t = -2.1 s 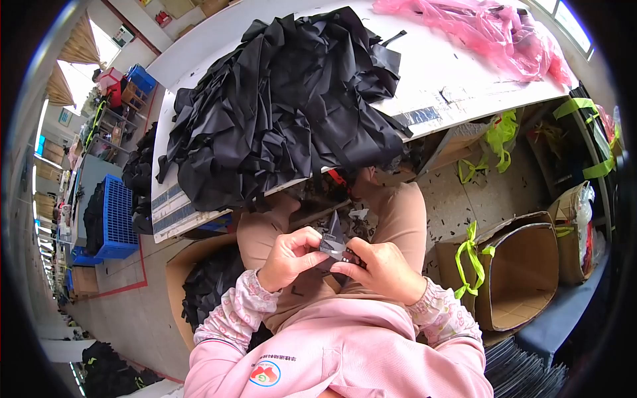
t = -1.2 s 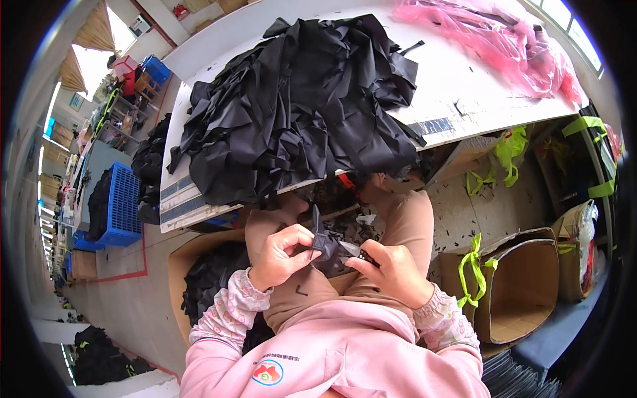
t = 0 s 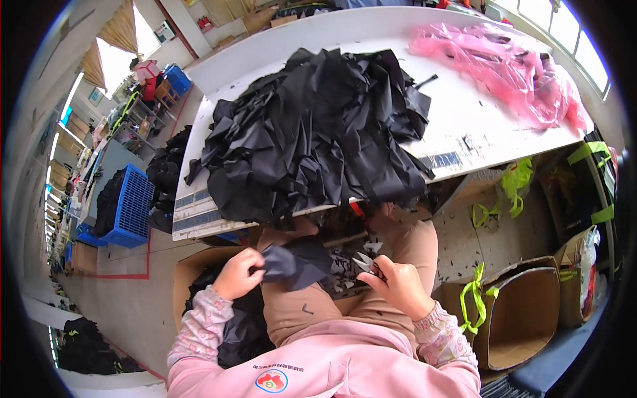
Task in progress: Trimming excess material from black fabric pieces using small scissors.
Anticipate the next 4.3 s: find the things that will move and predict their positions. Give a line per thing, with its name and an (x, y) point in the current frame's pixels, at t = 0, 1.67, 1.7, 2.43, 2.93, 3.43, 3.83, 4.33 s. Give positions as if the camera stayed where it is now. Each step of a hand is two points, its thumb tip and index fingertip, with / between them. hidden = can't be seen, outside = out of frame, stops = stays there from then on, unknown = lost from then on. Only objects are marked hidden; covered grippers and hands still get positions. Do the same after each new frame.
small thread scissors: (370, 267) (418, 289) (421, 292) (386, 252) hidden hidden hidden hidden
black fabric piece: hidden (335, 228) (335, 228) (344, 238) (333, 238) (295, 241) (272, 246) hidden
left hand: (262, 274)/(259, 267) (344, 278)/(356, 251) (343, 281)/(357, 252) (335, 255)/(348, 247) (341, 278)/(346, 258) (293, 261)/(295, 248) (287, 269)/(254, 241) (265, 284)/(249, 259)
right hand: (364, 279)/(381, 273) (379, 298)/(386, 277) (384, 305)/(390, 283) (374, 260)/(373, 243) (364, 251)/(378, 231) (350, 217)/(354, 205) (355, 218)/(360, 206) unknown

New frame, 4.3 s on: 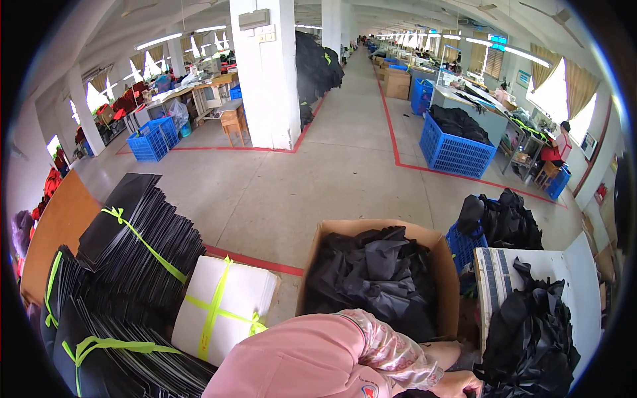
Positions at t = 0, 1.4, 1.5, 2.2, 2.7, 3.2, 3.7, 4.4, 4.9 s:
left hand: (466, 384)/(487, 374) outside outside outside outside outside outside outside outside

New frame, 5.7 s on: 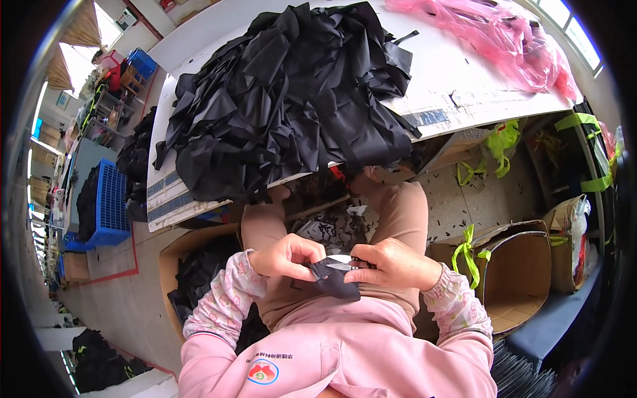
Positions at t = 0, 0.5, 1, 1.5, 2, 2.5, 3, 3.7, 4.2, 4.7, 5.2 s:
small thread scissors: (351, 264) (339, 279) (335, 283) (345, 259) (337, 255) (334, 257) (323, 249) hidden hidden hidden (367, 216)
black fabric piece: (333, 278) (329, 295) (326, 298) (334, 275) (322, 247) (324, 257) (299, 264) (175, 334) (165, 336) hidden hidden
left hand: (314, 278)/(316, 274) (311, 292)/(312, 289) (312, 297)/(310, 293) (321, 272)/(326, 268) (318, 259)/(320, 254) (319, 263)/(319, 259) (298, 258)/(298, 252) (154, 327)/(154, 328) (151, 329)/(148, 334) (220, 284)/(207, 277) (279, 306)/(260, 293)
right hand: (350, 280)/(363, 267) (343, 296)/(353, 276) (339, 298)/(350, 282) (343, 278)/(359, 263) (331, 271)/(347, 254) (328, 274)/(348, 261) (319, 265)/(339, 252) (283, 167)/(294, 157) (309, 163)/(322, 158) (302, 195)/(305, 193) (358, 217)/(368, 217)

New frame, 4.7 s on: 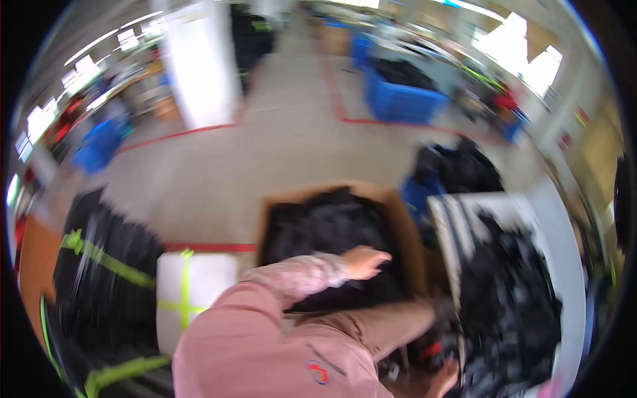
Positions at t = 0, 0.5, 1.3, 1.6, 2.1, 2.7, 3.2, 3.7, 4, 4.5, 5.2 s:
small thread scissors: hidden (419, 395) (422, 382) (423, 377) hidden hidden outside (443, 387) (466, 376) (502, 354) outside
black fabric piece: hidden hidden hidden hidden (538, 312) (552, 308) (525, 314) (528, 316) (553, 294) (547, 266) (458, 383)
left hand: (378, 272)/(386, 259) (318, 296)/(330, 276) (363, 293)/(366, 291) (485, 272)/(486, 270) (518, 323)/(542, 298) (551, 292)/(559, 298) (472, 332)/(494, 335) (516, 301)/(517, 295) (564, 246)/(562, 248) (546, 194)/(563, 201) (466, 358)/(468, 373)
right hand: (451, 357)/(450, 357) (420, 389)/(417, 395) (413, 378)/(411, 378) (423, 375)/(419, 375) outside outside outside (431, 383)/(442, 377) (484, 343)/(496, 340) (497, 356)/(509, 353) outside/(477, 391)

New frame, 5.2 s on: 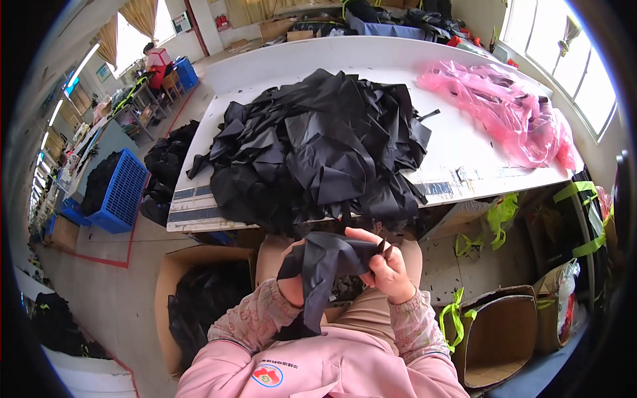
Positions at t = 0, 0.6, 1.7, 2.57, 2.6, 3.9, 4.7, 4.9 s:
small thread scissors: (381, 250) (416, 246) (407, 267) (362, 266) (362, 266) (364, 254) (338, 272) (337, 272)
black fabric piece: (323, 264) (368, 254) (359, 242) (339, 256) (339, 256) (343, 281) (326, 254) (327, 256)
left hand: (304, 241)/(329, 235) (352, 273)/(360, 259) (335, 260)/(338, 245) (327, 260)/(332, 261) (328, 260)/(332, 261) (335, 278)/(336, 272) (323, 268)/(321, 262) (325, 272)/(322, 266)
right hand: (370, 257)/(350, 233) (392, 242)/(392, 240) (389, 253)/(399, 235) (346, 268)/(352, 262) (346, 268)/(352, 262) (343, 266)/(344, 256) (333, 279)/(332, 284) (327, 280)/(338, 280)

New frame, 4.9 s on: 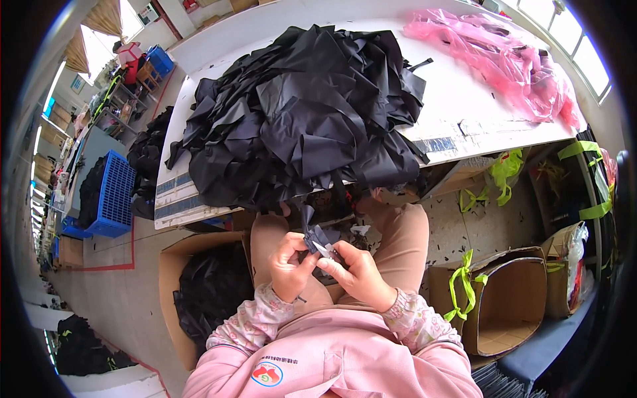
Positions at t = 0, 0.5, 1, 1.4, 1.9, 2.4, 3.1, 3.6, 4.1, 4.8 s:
small thread scissors: (330, 254) (334, 254) (336, 254) (340, 254) (345, 258) (344, 263) (344, 264) (345, 263) (349, 277) (339, 289)
black fabric piece: (317, 237) (318, 242) (321, 244) (323, 246) (326, 257) (327, 267) (327, 269) (326, 270) (322, 293) (324, 302)
left hand: (318, 254)/(314, 248) (322, 257)/(317, 249) (325, 260)/(320, 255) (322, 260)/(319, 253) (319, 264)/(320, 255) (321, 276)/(320, 269) (322, 276)/(321, 269) (323, 278)/(324, 272) (314, 293)/(317, 288) (314, 304)/(314, 301)
right hand: (320, 264)/(333, 261) (322, 263)/(333, 257) (324, 262)/(335, 258) (330, 263)/(343, 262) (337, 270)/(353, 266) (339, 278)/(359, 268) (340, 278)/(359, 266) (341, 276)/(360, 267) (349, 294)/(358, 280) (343, 304)/(352, 289)

